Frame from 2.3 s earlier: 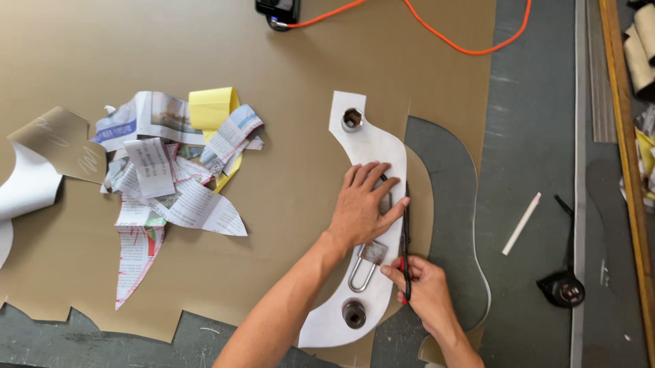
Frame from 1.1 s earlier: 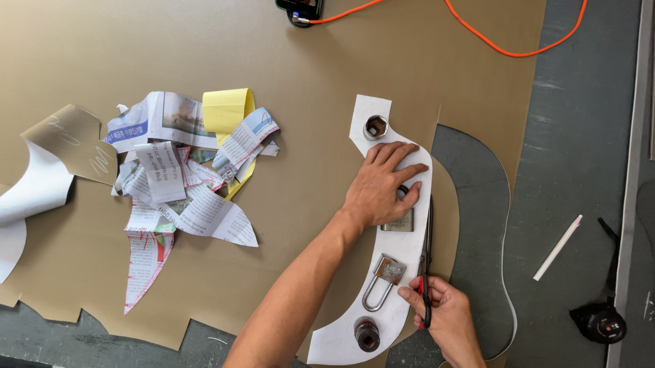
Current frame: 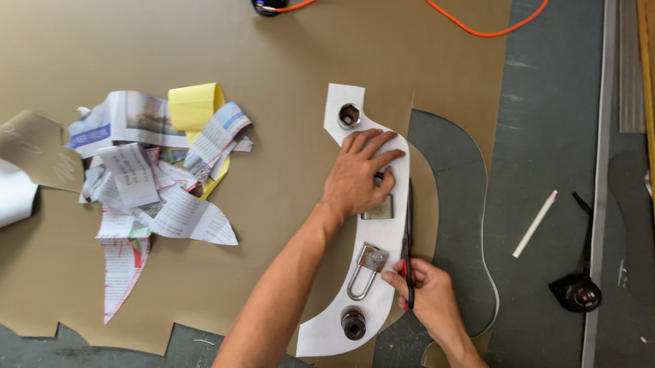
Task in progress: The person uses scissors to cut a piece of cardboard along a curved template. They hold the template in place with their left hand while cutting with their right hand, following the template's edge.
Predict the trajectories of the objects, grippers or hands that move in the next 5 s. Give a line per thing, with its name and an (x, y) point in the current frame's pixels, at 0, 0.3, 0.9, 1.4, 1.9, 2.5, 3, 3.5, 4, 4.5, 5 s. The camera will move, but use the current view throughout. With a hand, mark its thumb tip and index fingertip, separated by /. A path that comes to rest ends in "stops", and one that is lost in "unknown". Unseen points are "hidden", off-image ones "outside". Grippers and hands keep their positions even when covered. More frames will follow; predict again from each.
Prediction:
black and red scissors: (408, 246) (409, 240) (412, 229) (418, 220) (425, 212) (428, 211) (441, 199) (435, 202) (439, 200) (450, 187) (454, 175)
left hand: (387, 172)/(399, 155) (387, 173)/(400, 155) (387, 173)/(401, 153) (387, 171)/(400, 150) (388, 170)/(400, 149) (386, 169)/(399, 148) (386, 168)/(399, 147) (385, 168)/(399, 145) (385, 170)/(398, 147) (385, 169)/(395, 142) (386, 170)/(392, 145)
right hand: (385, 274)/(391, 274) (386, 269)/(393, 268) (391, 259)/(397, 260) (399, 252)/(405, 251) (412, 247)/(418, 245) (418, 246)/(421, 243) (436, 236)/(445, 231) (429, 239)/(434, 231) (434, 235)/(441, 232) (450, 224)/(459, 215) (460, 214)/(470, 199)

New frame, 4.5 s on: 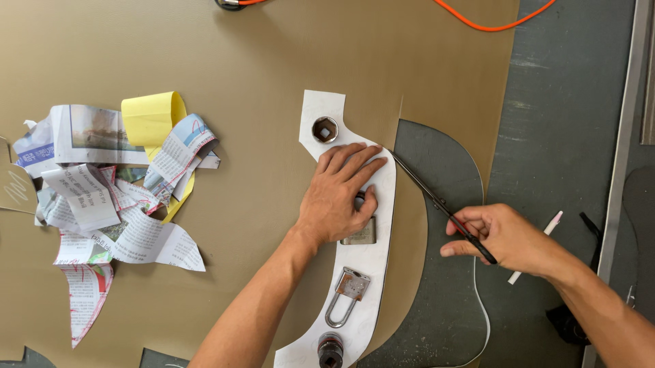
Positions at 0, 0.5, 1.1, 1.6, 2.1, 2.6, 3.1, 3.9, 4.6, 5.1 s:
black and red scissors: (444, 208) (450, 195) (450, 181) (438, 171) (441, 168) (433, 166) (432, 164) (420, 171) (418, 173) (415, 175)
left hand: (369, 190)/(382, 159) (371, 191)/(378, 163) (373, 190)/(375, 167) (375, 189)/(376, 166) (355, 135)/(330, 76) (351, 134)/(337, 122) (350, 135)/(338, 122) (346, 134)/(335, 126) (344, 144)/(341, 126) (342, 144)/(340, 124)
right hand: (440, 251)/(452, 239) (453, 241)/(465, 222) (453, 226)/(467, 205) (445, 217)/(459, 199) (451, 215)/(463, 196) (441, 213)/(450, 193) (441, 212)/(451, 191) (425, 215)/(434, 199) (425, 221)/(435, 203) (420, 222)/(429, 204)

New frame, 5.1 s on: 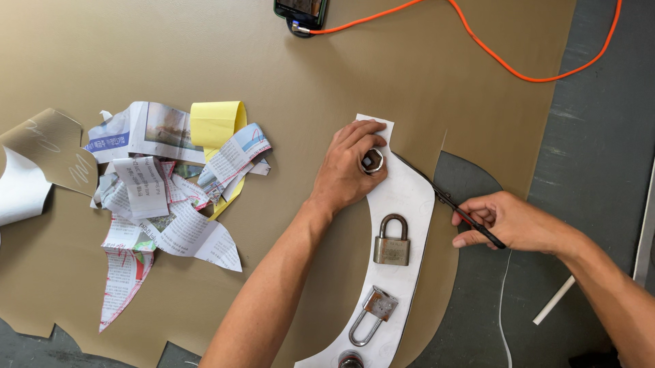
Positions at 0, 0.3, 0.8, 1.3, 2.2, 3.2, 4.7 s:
black and red scissors: (446, 199) (446, 200) (447, 202) (444, 204) (425, 221) (404, 220) (375, 208)
left hand: (382, 165)/(382, 147) (382, 166)/(384, 143) (381, 166)/(383, 144) (381, 166)/(382, 145) (379, 166)/(379, 146) (371, 179)/(376, 145) (362, 182)/(376, 134)
right hand: (450, 244)/(457, 228) (450, 245)/(457, 230) (452, 246)/(456, 233) (449, 246)/(453, 236) (416, 256)/(424, 253) (385, 255)/(397, 259) (347, 234)/(356, 243)

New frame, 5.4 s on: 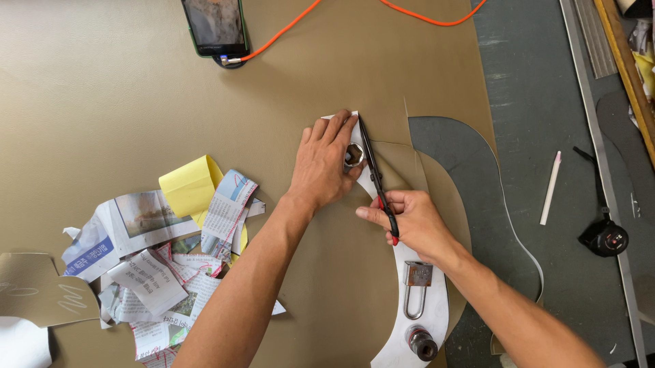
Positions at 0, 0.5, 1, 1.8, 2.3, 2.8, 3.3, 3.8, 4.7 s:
black and red scissors: (378, 180) (374, 175) (376, 163) (423, 101) (420, 95) stops
left hand: (357, 168)/(352, 116) (357, 168)/(354, 118) (356, 159)/(342, 105) (353, 157)/(345, 121) stops
right hand: (361, 212)/(372, 216) (358, 205)/(368, 211) (373, 191)/(383, 204) (451, 130)/(441, 120) (451, 119)/(439, 109) (450, 114)/(438, 100) stops

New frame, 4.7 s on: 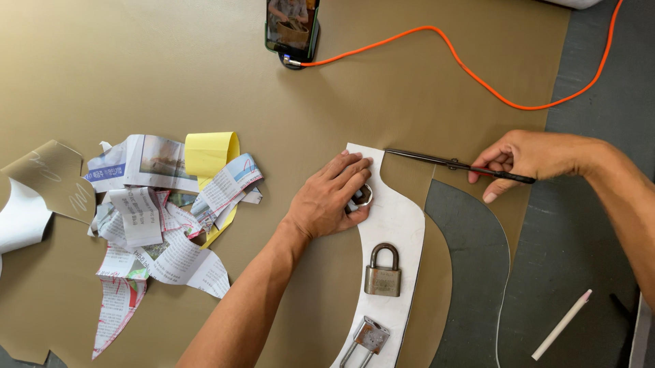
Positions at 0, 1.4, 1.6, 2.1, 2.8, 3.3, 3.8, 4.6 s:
black and red scissors: (458, 165) (450, 165) (449, 166) (452, 168) (450, 166) (442, 164) (429, 158) (422, 160)
right hand: (480, 204)/(478, 183) (469, 205)/(467, 187) (468, 205)/(468, 187) (473, 207)/(470, 190) (468, 207)/(469, 186) (460, 206)/(461, 185) (448, 202)/(446, 180) (441, 203)/(445, 184)

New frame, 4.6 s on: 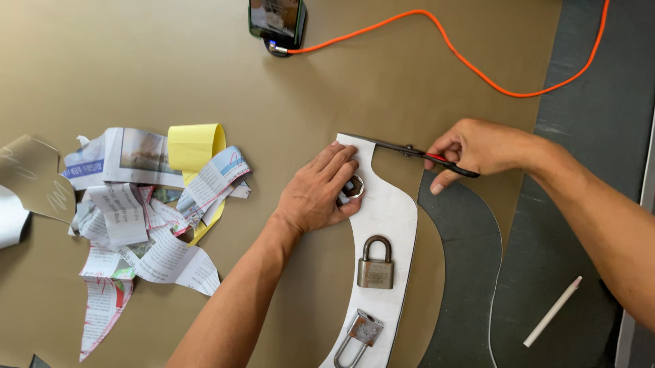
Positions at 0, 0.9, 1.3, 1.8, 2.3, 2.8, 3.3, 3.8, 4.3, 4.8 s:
black and red scissors: (411, 151) (471, 176) (449, 169) (442, 166) (496, 295) (538, 350) outside (614, 243) (556, 196) (529, 192)
small brown cardboard offcut: (398, 171) (398, 171) (398, 171) (398, 171) (398, 171) (398, 171) (408, 189) (441, 236) stops
left hand: (355, 196)/(354, 161) (353, 192)/(352, 159) (353, 191)/(351, 159) (352, 194)/(350, 160) (351, 191)/(350, 157) (370, 176)/(365, 148) (445, 268)/(439, 218) (497, 284)/(501, 242) (485, 281)/(492, 241) (486, 283)/(493, 246)
right hand: (431, 194)/(435, 175) (492, 218)/(489, 198) (472, 211)/(462, 192) (463, 207)/(461, 190) (514, 348)/(513, 325) outside outside (620, 291)/(619, 262) (578, 241)/(571, 211) (550, 237)/(545, 211)

